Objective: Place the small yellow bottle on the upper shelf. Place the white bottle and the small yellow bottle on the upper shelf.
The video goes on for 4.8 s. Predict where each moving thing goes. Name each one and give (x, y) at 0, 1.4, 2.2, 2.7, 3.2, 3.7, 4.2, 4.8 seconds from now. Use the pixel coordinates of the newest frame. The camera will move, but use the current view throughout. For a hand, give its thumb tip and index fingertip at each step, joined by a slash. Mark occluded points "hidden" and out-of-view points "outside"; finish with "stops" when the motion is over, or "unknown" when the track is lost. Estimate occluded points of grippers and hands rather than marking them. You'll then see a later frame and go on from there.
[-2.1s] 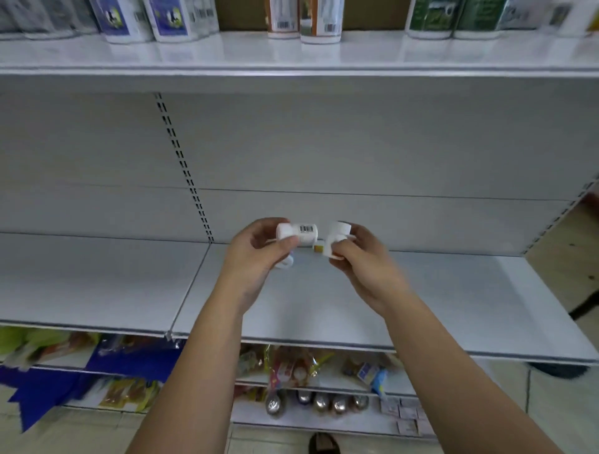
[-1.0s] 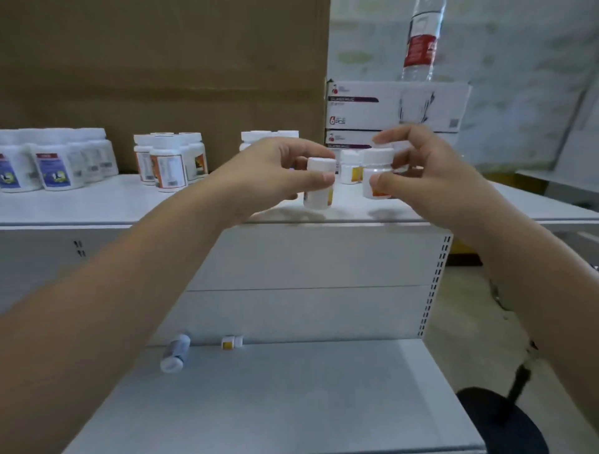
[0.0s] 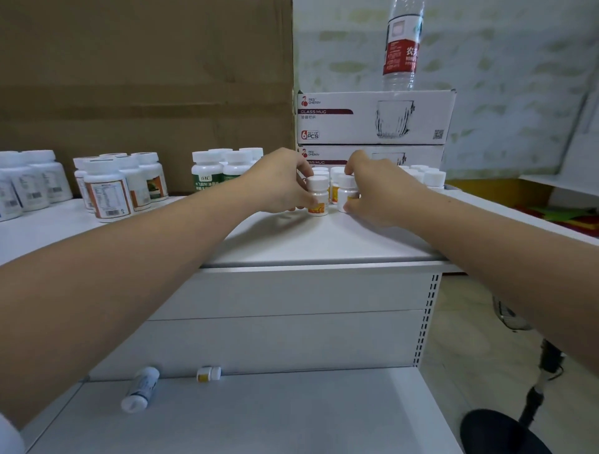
small white bottle with yellow label: (347, 194) (271, 215) (271, 215) (271, 215) (271, 215) (271, 215) hidden hidden
small white bottle with yellow label: (209, 374) (209, 374) (209, 374) (199, 381) (117, 394) outside (315, 204) (339, 201)
white bottle with grey printed label: (140, 389) (140, 389) (140, 389) (136, 397) (24, 392) outside (176, 220) (277, 195)
left hand: (318, 206)/(314, 183) outside (78, 426)/(81, 413) (148, 387)/(138, 399) (37, 380)/(63, 366) outside (187, 206)/(197, 181) (287, 189)/(279, 166)
right hand: (346, 201)/(351, 169) (90, 445)/(131, 392) (196, 409)/(205, 392) (198, 386)/(207, 379) (138, 370)/(129, 365) (61, 335)/(27, 305) (318, 190)/(317, 171) (340, 199)/(341, 177)

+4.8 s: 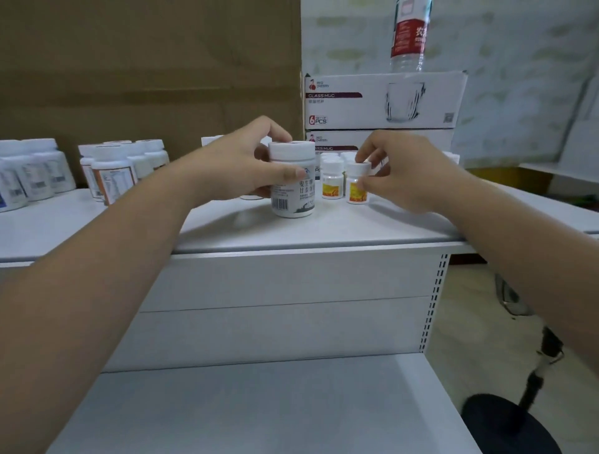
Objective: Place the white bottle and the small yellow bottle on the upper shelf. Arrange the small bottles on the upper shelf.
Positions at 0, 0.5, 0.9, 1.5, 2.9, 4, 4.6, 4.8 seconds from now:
white bottle with grey printed label: (293, 179) (226, 177) (18, 191) outside outside outside hidden hidden
left hand: (304, 171)/(293, 149) (234, 169)/(229, 144) (17, 179)/(25, 152) outside outside outside outside/(44, 232) (174, 238)/(200, 215)
right hand: (355, 182)/(356, 160) (304, 188)/(302, 178) (93, 228)/(114, 203) outside outside outside (58, 390)/(175, 318) (362, 343)/(406, 291)

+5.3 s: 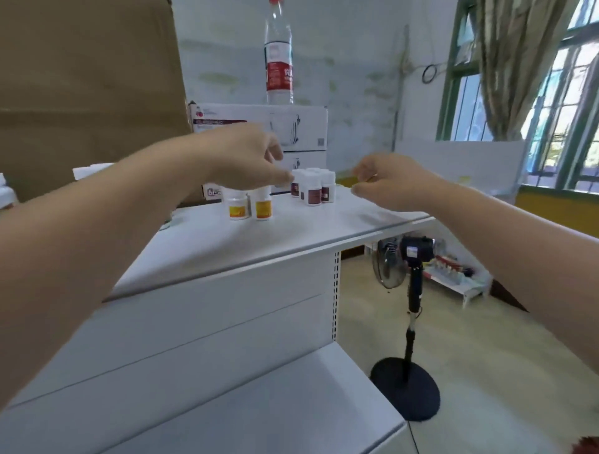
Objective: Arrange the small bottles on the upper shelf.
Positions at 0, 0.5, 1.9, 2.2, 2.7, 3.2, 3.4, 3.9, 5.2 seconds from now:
left hand: (298, 174)/(285, 161) (313, 194)/(292, 175) (321, 203)/(304, 193) (321, 204)/(307, 194) (321, 205)/(309, 194) (321, 184)/(288, 160) (293, 172)/(259, 135) (261, 224)/(238, 183) (262, 221)/(268, 191)
right hand: (352, 186)/(352, 174) (340, 199)/(325, 178) (331, 203)/(308, 190) (333, 204)/(308, 185) (332, 205)/(308, 184) (335, 195)/(320, 159) (320, 167)/(304, 128) (260, 195)/(248, 175) (248, 201)/(233, 188)

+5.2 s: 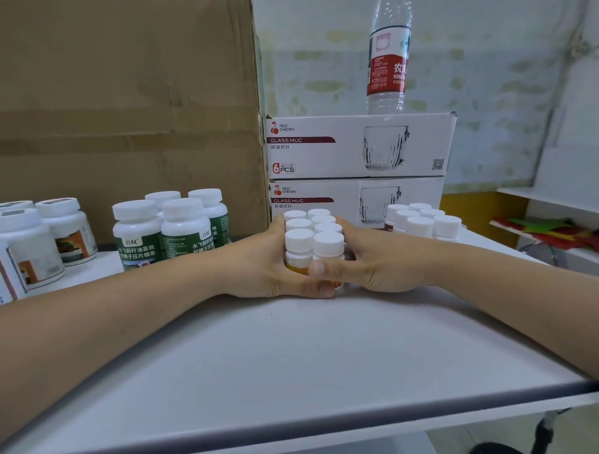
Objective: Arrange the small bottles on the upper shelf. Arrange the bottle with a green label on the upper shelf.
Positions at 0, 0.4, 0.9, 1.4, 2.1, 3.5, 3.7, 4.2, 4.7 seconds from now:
left hand: (328, 289)/(344, 245) (333, 290)/(352, 246) (331, 289)/(344, 233) (329, 290)/(335, 221) (321, 292)/(275, 219) (154, 262)/(173, 217) (161, 259)/(176, 215) (159, 258)/(180, 213) (149, 251)/(150, 202)
right hand: (307, 266)/(293, 237) (299, 268)/(293, 229) (308, 278)/(307, 243) (306, 289)/(309, 216) (318, 238)/(328, 196) (155, 209)/(189, 200) (164, 214)/(193, 199) (167, 213)/(205, 198) (163, 170)/(222, 148)

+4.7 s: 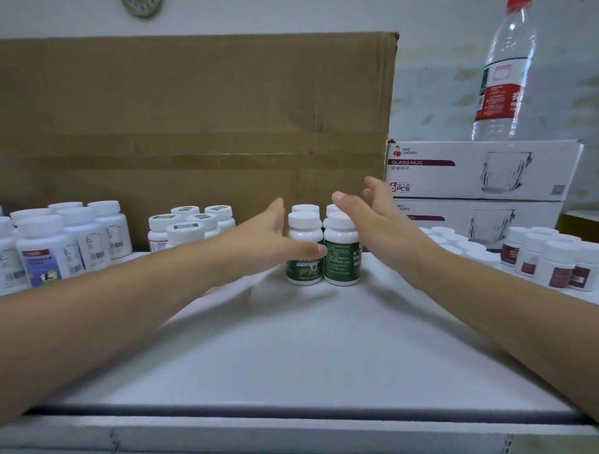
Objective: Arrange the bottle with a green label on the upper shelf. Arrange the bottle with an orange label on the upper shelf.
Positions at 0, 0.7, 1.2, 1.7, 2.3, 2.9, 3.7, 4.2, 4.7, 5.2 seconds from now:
left hand: (331, 257)/(295, 213) (151, 262)/(159, 197) (173, 269)/(193, 216) (174, 271)/(194, 212) (178, 275)/(193, 209) (177, 275)/(192, 209) outside/(54, 140) outside/(33, 192) outside/(52, 207) outside/(51, 207)
right hand: (336, 189)/(364, 170) (168, 182)/(231, 166) (164, 242)/(219, 200) (168, 248)/(223, 197) (166, 245)/(213, 196) (162, 247)/(214, 196) (121, 123)/(169, 116) (34, 178)/(114, 189) (53, 198)/(69, 212) outside/(81, 197)

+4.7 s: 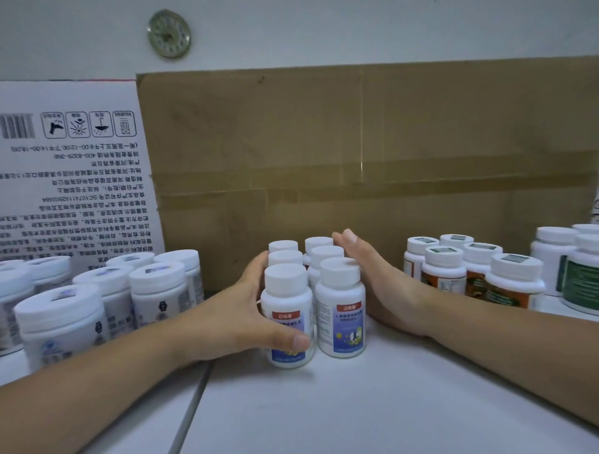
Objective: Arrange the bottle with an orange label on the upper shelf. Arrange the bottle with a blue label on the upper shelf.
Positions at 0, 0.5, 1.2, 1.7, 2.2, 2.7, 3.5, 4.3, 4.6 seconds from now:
left hand: (307, 347)/(298, 247) (313, 356)/(299, 248) (312, 347)/(299, 249) (313, 347)/(305, 254) (313, 347)/(314, 256) (313, 347)/(309, 255) (306, 357)/(299, 249) (122, 310)/(156, 171) (9, 334)/(78, 198)
right hand: (327, 236)/(309, 251) (332, 299)/(315, 233) (325, 301)/(312, 237) (328, 297)/(317, 233) (322, 294)/(320, 232) (323, 293)/(321, 232) (335, 248)/(330, 207) (245, 178)/(224, 162) (81, 169)/(104, 165)

